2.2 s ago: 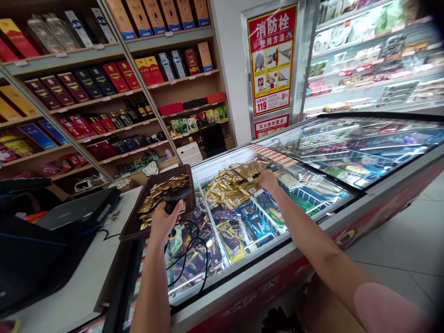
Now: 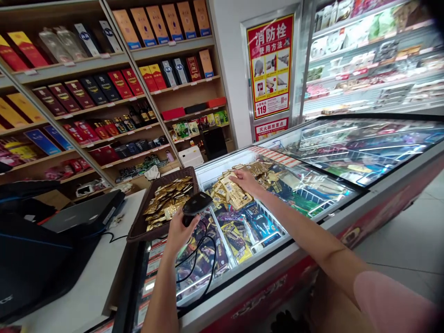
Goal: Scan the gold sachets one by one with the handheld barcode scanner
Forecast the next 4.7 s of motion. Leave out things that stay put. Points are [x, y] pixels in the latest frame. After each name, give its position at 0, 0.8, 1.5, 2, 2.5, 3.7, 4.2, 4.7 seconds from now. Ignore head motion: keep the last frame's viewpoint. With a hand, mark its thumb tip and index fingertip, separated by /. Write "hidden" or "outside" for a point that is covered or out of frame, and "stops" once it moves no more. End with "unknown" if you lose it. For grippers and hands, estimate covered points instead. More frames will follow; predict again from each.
black handheld barcode scanner: [196, 205] [199, 206] [149, 214] [153, 210] [192, 205] hidden [133, 217] [139, 215]
gold sachet: [234, 192] [245, 183] hidden hidden hidden hidden hidden hidden
gold sachet: hidden hidden hidden [177, 198] [233, 187] hidden hidden hidden
left hand: [198, 216]/[196, 217] [202, 216]/[199, 218] [157, 214]/[153, 220] [162, 213]/[160, 219] [197, 214]/[194, 218] unknown
right hand: [229, 177]/[233, 181] [247, 173]/[251, 177] [204, 192]/[204, 190] [180, 204]/[181, 200] [233, 183]/[239, 189] unknown

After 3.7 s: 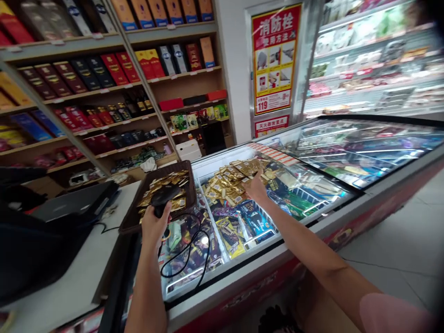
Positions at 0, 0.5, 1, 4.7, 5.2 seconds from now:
black handheld barcode scanner: hidden [123, 210] [130, 208] [159, 197] [172, 198]
gold sachet: hidden hidden [164, 203] [212, 180] [222, 183]

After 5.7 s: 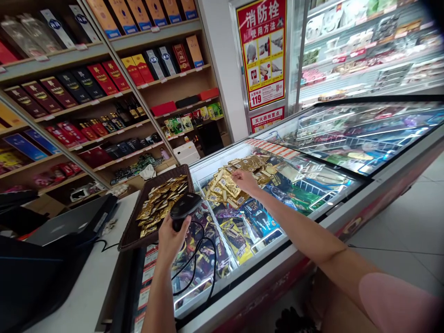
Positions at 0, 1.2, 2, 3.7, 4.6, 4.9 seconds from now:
black handheld barcode scanner: [185, 207] [110, 234] [152, 211] [181, 207] [132, 222] [137, 220]
gold sachet: hidden hidden [202, 187] [276, 158] hidden hidden
left hand: [190, 217]/[187, 221] [123, 237]/[128, 234] [160, 217]/[158, 221] [187, 215]/[183, 221] [142, 223]/[139, 230] [145, 222]/[144, 227]
right hand: [232, 179]/[230, 179] [155, 220]/[142, 220] [212, 192]/[205, 189] [271, 162]/[274, 150] [179, 200]/[181, 199] [176, 210]/[179, 199]

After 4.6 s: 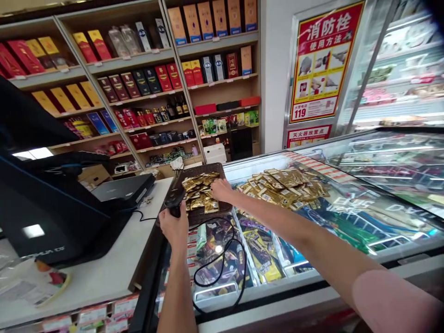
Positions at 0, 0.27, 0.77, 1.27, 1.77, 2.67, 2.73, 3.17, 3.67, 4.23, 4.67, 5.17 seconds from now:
black handheld barcode scanner: [174, 199] [179, 198] [190, 195] [232, 203] [231, 205] [209, 195] [207, 194] [178, 196] [178, 196] [201, 194] [215, 197] [227, 200]
gold sachet: hidden [209, 196] [222, 182] [270, 195] [268, 197] hidden hidden hidden hidden hidden hidden hidden
gold sachet: hidden hidden hidden hidden hidden hidden hidden hidden hidden [241, 194] [254, 192] [256, 192]
left hand: [183, 202]/[178, 208] [186, 202]/[182, 206] [198, 201]/[193, 204] [234, 215]/[228, 216] [235, 215]/[229, 217] unknown
right hand: [213, 191]/[214, 191] [206, 200]/[210, 191] [224, 185]/[228, 184] [272, 191]/[274, 197] [272, 193]/[279, 200] [319, 182]/[324, 184] [317, 183]/[322, 182] [224, 190]/[225, 190] [203, 195]/[201, 197] [251, 207]/[250, 196] [259, 199]/[262, 198] [262, 196]/[264, 195]

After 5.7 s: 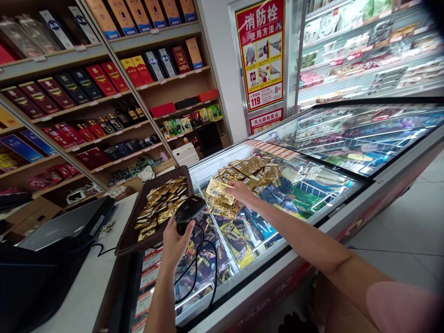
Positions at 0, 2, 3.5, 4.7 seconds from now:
black handheld barcode scanner: [189, 210] [133, 224] [196, 213] [160, 209]
gold sachet: hidden hidden [228, 186] [252, 178]
left hand: [192, 221]/[189, 228] [140, 227]/[141, 230] [199, 226]/[195, 229] [165, 216]/[163, 221]
right hand: [224, 190]/[226, 191] [169, 220]/[166, 217] [234, 184]/[230, 176] [255, 179]/[259, 168]

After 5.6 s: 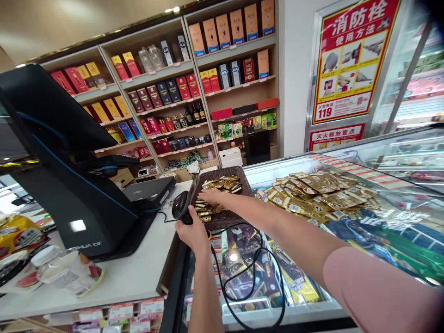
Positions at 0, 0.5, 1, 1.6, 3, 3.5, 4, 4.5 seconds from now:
black handheld barcode scanner: [182, 206] [186, 205] [190, 204] [192, 203] [236, 166] [234, 167] [234, 168] [241, 173]
gold sachet: hidden hidden hidden hidden hidden hidden [260, 205] [267, 186]
right hand: [212, 203]/[199, 201] [206, 202]/[212, 203] [209, 193]/[213, 184] unknown

